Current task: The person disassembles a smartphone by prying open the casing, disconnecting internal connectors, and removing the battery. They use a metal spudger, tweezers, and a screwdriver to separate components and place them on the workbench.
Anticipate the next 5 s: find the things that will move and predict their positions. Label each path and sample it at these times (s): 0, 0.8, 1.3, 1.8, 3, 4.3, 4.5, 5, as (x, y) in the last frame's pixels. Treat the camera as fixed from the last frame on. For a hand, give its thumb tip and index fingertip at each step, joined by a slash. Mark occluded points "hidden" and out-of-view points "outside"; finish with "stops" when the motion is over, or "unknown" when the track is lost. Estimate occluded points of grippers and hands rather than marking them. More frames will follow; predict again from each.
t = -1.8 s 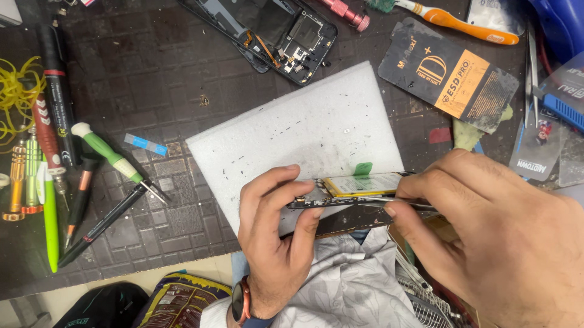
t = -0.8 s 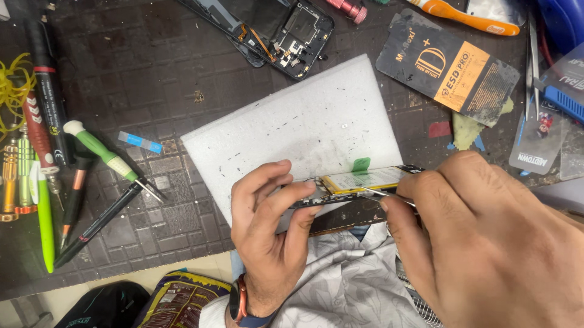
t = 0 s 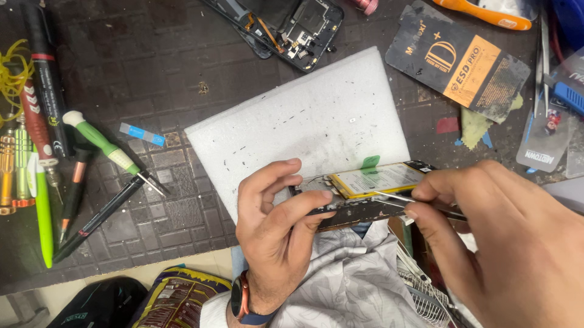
silver metal tweezers: (424, 205) (424, 210) (427, 197) (426, 197) (384, 198) (378, 196) (377, 196) (374, 201)
right hand: (420, 210)/(435, 195) (431, 219)/(440, 192) (415, 205)/(427, 190) (405, 209)/(421, 199) (390, 208)/(414, 204) (383, 218)/(393, 197) (381, 211)/(397, 194) (403, 222)/(394, 192)

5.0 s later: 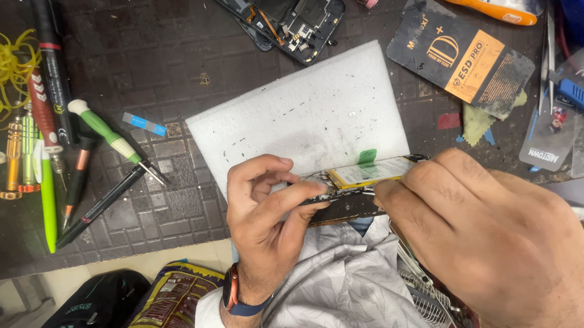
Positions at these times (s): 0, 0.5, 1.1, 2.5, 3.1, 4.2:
opened smartphone with yellow-edged battery: (365, 179) (362, 180) (364, 186) (285, 218) (310, 187) (369, 182)
silver metal tweezers: (370, 192) (369, 185) (403, 196) hidden (452, 222) (446, 103)
white foam pad: (299, 131) (299, 131) (299, 131) (336, 148) (326, 151) (334, 156)
blue utility knife: (572, 92) (572, 92) (572, 92) (572, 92) (572, 92) (566, 109)
left hand: (323, 196)/(320, 187) (321, 194)/(316, 183) (319, 201)/(316, 188) (283, 246)/(267, 154) (323, 256)/(295, 143) (356, 203)/(368, 183)
right hand: (398, 213)/(389, 183) (379, 202)/(386, 186) (401, 210)/(411, 187) (395, 195)/(432, 152) (362, 202)/(404, 153) (553, 124)/(572, 113)

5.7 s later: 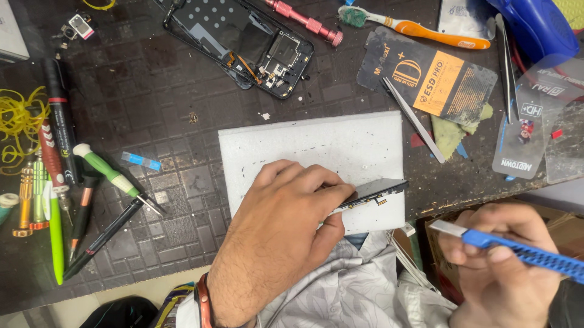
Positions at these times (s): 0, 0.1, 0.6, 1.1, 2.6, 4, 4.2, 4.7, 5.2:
blue utility knife: (525, 253) (518, 260) (479, 277) (466, 237) (448, 223) (436, 164) (431, 174) (433, 244) (417, 258)
right hand: (497, 247)/(483, 238) (483, 248)/(475, 233) (396, 250)/(424, 245) (373, 209)/(394, 204) (358, 219)/(374, 210) (371, 217)/(368, 200) (371, 220)/(370, 203) (357, 226)/(365, 218) (362, 237)/(369, 230)

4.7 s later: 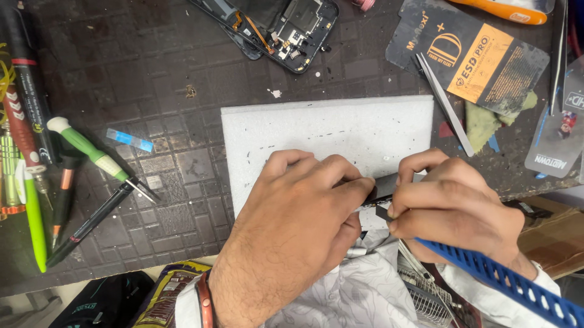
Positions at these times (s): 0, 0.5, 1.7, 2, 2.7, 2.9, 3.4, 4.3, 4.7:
blue utility knife: (497, 278) (469, 288) (478, 282) (442, 304) (448, 299) (439, 299) (436, 292) stops
left hand: (353, 222)/(366, 195) (354, 225)/(367, 192) (351, 217)/(364, 190) (349, 216)/(364, 185) (354, 210)/(365, 185) stops
right hand: (380, 228)/(391, 220) (382, 238)/(392, 232) (382, 239)/(389, 230) (374, 220)/(383, 232) (371, 222)/(384, 221) (371, 216)/(381, 224) (366, 213)/(387, 224) (367, 211)/(385, 222) (365, 206)/(383, 220)

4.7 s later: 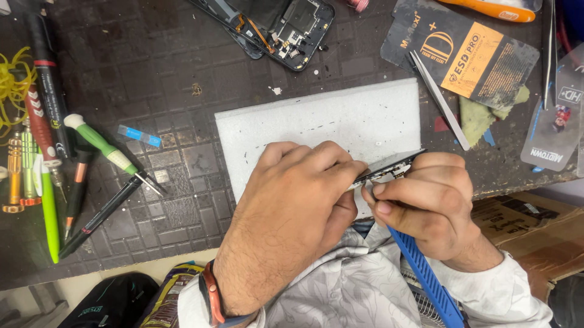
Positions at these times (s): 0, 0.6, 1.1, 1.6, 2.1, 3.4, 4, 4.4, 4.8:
opened smartphone with yellow-edged battery: (363, 177) (365, 176) (366, 174) (365, 177) (368, 177) (369, 180) (365, 179) (364, 187) (366, 190)
blue utility knife: (426, 276) (443, 283) (485, 280) (446, 279) (416, 275) (472, 209) (350, 71) hidden hidden
left hand: (350, 200)/(363, 174) (350, 201)/(364, 172) (350, 203)/(363, 176) (349, 204)/(361, 179) (352, 204)/(357, 183) (349, 202)/(359, 185) (348, 204)/(356, 184) (353, 212)/(363, 184) (351, 213)/(362, 184)
right hand: (361, 197)/(378, 208) (368, 211)/(402, 222) (455, 215)/(450, 177) (379, 187)/(400, 175) (377, 190)/(402, 176) (398, 56)/(409, 31) outside outside outside

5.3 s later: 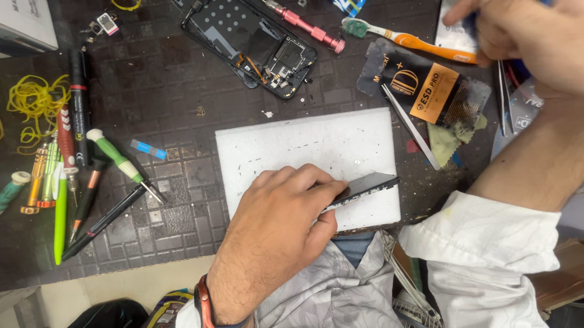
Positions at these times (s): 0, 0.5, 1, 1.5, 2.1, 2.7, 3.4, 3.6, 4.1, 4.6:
opened smartphone with yellow-edged battery: (342, 195) (345, 195) (348, 184) (343, 179) (328, 176) (342, 172) (343, 171) (342, 171) (346, 174) (351, 177)
blue utility knife: (474, 20) (502, 16) (496, 13) (456, 19) (458, 26) stops
left hand: (329, 216)/(339, 194) (334, 217)/(349, 190) (333, 189)/(355, 163) (329, 186)/(372, 154) (307, 151)/(369, 155) (340, 154)/(384, 157) (321, 144)/(383, 155) (288, 135)/(380, 151) (299, 143)/(373, 145) (303, 143)/(379, 152)
right hand: (473, 6)/(468, 26) (474, 21)/(476, 33) (491, 19)/(482, 33) (487, 23)/(493, 40) (503, 0)/(500, 9) (403, 139)/(417, 132) (367, 202)/(401, 191) (365, 208)/(406, 197) (358, 198)/(399, 190) (374, 196)/(391, 200)

